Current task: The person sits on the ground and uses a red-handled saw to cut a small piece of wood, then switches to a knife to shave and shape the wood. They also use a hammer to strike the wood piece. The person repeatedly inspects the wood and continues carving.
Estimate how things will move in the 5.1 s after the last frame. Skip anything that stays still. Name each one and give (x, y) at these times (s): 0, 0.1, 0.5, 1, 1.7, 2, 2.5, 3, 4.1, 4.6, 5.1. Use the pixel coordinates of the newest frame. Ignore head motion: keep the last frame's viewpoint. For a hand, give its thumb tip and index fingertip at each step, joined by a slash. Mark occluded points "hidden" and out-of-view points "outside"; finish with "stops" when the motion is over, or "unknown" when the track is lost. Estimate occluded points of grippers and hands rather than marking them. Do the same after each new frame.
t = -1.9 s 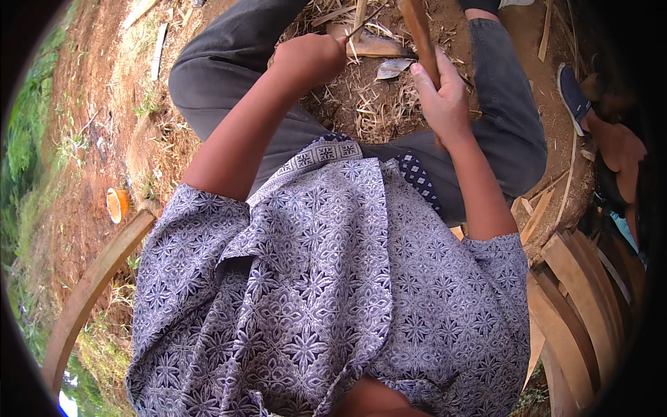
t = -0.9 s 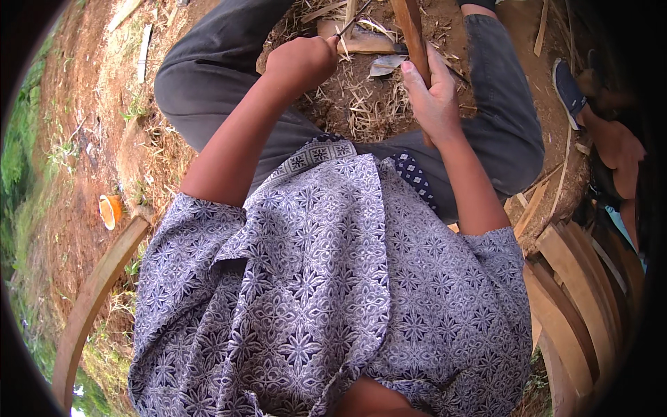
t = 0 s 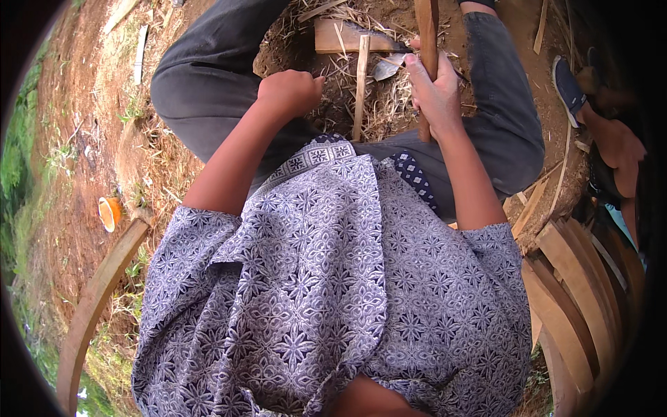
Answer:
wooden-handled claw hammer: (428, 42) (418, 53) (425, 64) (436, 60) stops
carving knife: (321, 80) (321, 81) (352, 47) (440, 64) (393, 51) (363, 46) (357, 53) (336, 39) (394, 72) (370, 47) (372, 50)
thin wooden stick: (361, 88) (361, 88) (361, 88) (368, 75) (343, 32) (354, 37) (352, 39) (339, 35) (376, 62) (355, 26) (364, 38)
left hand: (321, 80)/(300, 93) (321, 81)/(300, 93) (356, 73)/(339, 75) (361, 107)/(370, 98) (322, 13)/(322, 21) (344, 22)/(320, 26) (348, 25)/(322, 28) (323, 33)/(309, 29) (372, 87)/(375, 79) (344, 20)/(334, 16) (341, 35)/(329, 24)
right hand: (406, 61)/(407, 51) (402, 67)/(403, 64) (415, 57)/(425, 54) (435, 62)/(423, 60) (388, 60)/(393, 44) (362, 55)/(364, 40) (355, 59)/(359, 45) (343, 64)/(345, 50) (389, 69)/(398, 72) (369, 60)/(373, 43) (365, 53)/(369, 43)

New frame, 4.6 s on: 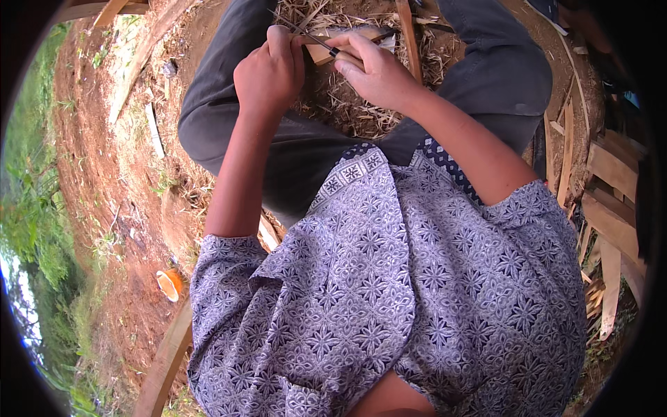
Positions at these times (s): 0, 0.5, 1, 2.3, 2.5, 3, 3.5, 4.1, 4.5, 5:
carving knife: (332, 51) (339, 53) (310, 45) (339, 42) (336, 34) (335, 40) (342, 52) (336, 50) (337, 52) (337, 45)
thin wooden stick: (305, 40) (320, 45) (290, 42) (312, 29) (316, 34) (308, 24) (310, 38) (304, 37) (300, 37) (297, 31)
left hand: (295, 39)/(285, 40) (302, 53)/(287, 49) (266, 48)/(258, 41) (283, 17)/(275, 17) (289, 20)/(283, 20) (267, 16)/(265, 15) (279, 38)/(268, 32) (273, 43)/(261, 39) (268, 36)/(258, 31) (265, 36)/(255, 32)
right hand: (337, 63)/(335, 46) (334, 59)/(333, 47) (306, 50)/(305, 44) (339, 49)/(341, 41) (338, 39)/(339, 31) (333, 41)/(334, 35) (341, 57)/(339, 46) (338, 57)/(338, 48) (337, 59)/(336, 49) (330, 49)/(330, 40)

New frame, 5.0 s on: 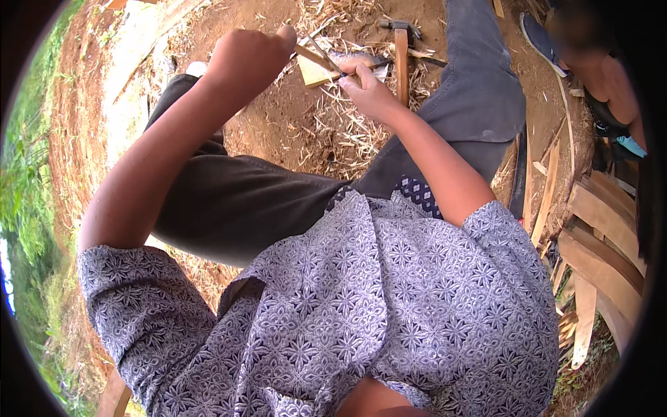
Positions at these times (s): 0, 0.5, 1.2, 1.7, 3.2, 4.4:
carving knife: (343, 74) (346, 75) (348, 82) (332, 86) (323, 78) (297, 77)
thin wooden stick: (310, 55) (311, 53) (344, 76) (339, 95) (300, 49) (289, 52)
left hand: (279, 54)/(271, 48) (279, 52)/(269, 47) (324, 83)/(332, 71) (344, 138)/(344, 133) (308, 84)/(283, 95) (304, 86)/(289, 91)
right hand: (337, 77)/(337, 68) (345, 83)/(348, 72) (350, 88)/(350, 83) (340, 88)/(349, 83) (318, 91)/(321, 95) (379, 65)/(385, 63)

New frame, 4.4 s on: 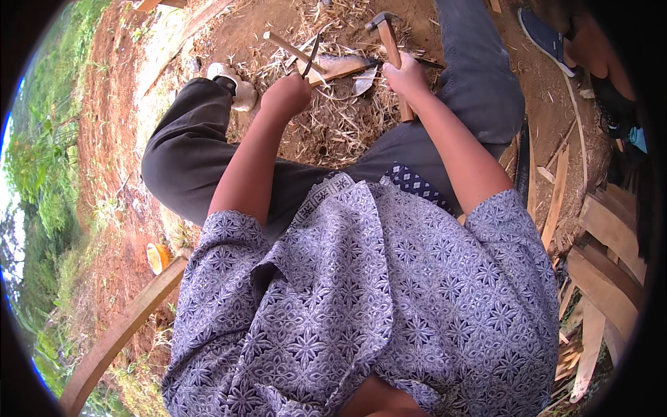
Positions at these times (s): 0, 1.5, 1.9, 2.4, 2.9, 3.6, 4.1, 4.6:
wooden-handled claw hammer: (394, 58) (330, 61) (331, 61) (335, 79) (378, 75) (365, 60) stops
carving knife: (304, 75) (305, 73) (306, 74) (311, 84) (303, 94) (379, 67) (365, 71) (362, 73)
thin wooden stick: (295, 52) (297, 44) (297, 46) (316, 58) (337, 38) (337, 38) (328, 16) (276, 56)
left hand: (310, 84)/(297, 88) (299, 87)/(298, 90) (302, 88)/(300, 91) (308, 94)/(303, 100) (304, 102)/(295, 111) (358, 61)/(359, 60) (330, 19)/(326, 15) (268, 50)/(260, 47)
right hand: (382, 64)/(389, 63) (347, 82)/(352, 58) (345, 84)/(349, 59) (347, 96)/(350, 75) (379, 71)/(387, 69) (369, 67)/(365, 71) (354, 69)/(354, 75) (351, 73)/(352, 78)

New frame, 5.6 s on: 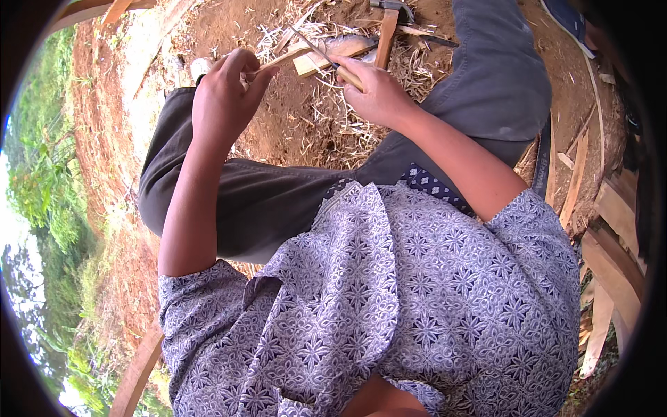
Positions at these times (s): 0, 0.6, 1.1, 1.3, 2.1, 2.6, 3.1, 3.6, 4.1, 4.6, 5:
carving knife: (335, 65) (304, 61) (324, 65) (295, 63) (300, 76) (309, 83) (328, 73) (336, 66) (302, 46) (301, 39) (314, 46)
thin wooden stick: (279, 60) (274, 53) (282, 54) (284, 55) (288, 61) (299, 68) (308, 75) (277, 58) (276, 39) (281, 41) (282, 40)
left hand: (271, 68)/(255, 67) (256, 47)/(251, 47) (265, 62)/(258, 60) (263, 66)/(259, 63) (269, 76)/(260, 72) (293, 92)/(282, 92) (321, 98)/(310, 102) (268, 70)/(260, 70) (261, 43)/(259, 35) stops
right hand: (348, 85)/(334, 58) (318, 75)/(303, 51) (319, 82)/(307, 72) (311, 91)/(296, 71) (306, 84)/(298, 77) (314, 85)/(317, 87) (329, 75)/(338, 79) (332, 72)/(337, 65) (307, 54)/(302, 44) (308, 45)/(302, 34) (315, 53)/(311, 43)

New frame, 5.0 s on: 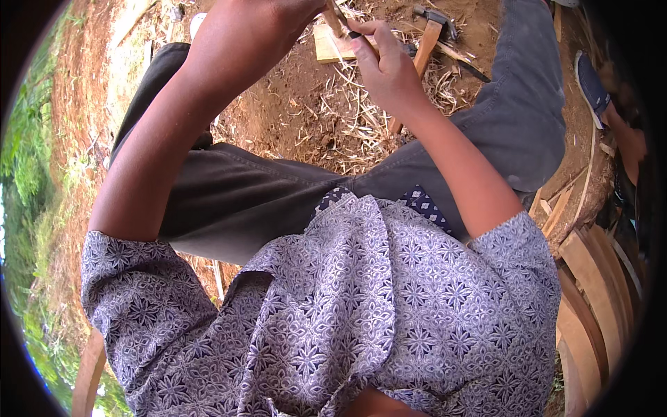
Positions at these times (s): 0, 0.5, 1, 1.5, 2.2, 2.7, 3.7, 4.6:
wooden-handled claw hammer: (422, 59) (422, 59) (422, 59) (422, 59) (422, 59) (422, 59) (422, 59) (395, 21)
carving knife: (353, 34) (345, 31) (346, 33) (341, 33) (337, 43) (343, 47) (316, 54) (317, 36)
thin wooden stick: (331, 18) (324, 16) (326, 16) (324, 21) (303, 27) (305, 29) (296, 30) (318, 7)
left hand: (307, 12)/(314, 7) (295, 12)/(303, 5) (303, 13)/(305, 8) (308, 17)/(311, 8) (283, 39)/(284, 28) (283, 41)/(281, 35) (324, 55)/(332, 70) (322, 41)/(309, 61)
right hand: (354, 42)/(350, 29) (347, 41)/(343, 30) (357, 47)/(354, 35) (349, 46)/(345, 33) (341, 48)/(338, 34) (341, 61)/(338, 45) (338, 68)/(348, 69) (397, 54)/(398, 39)

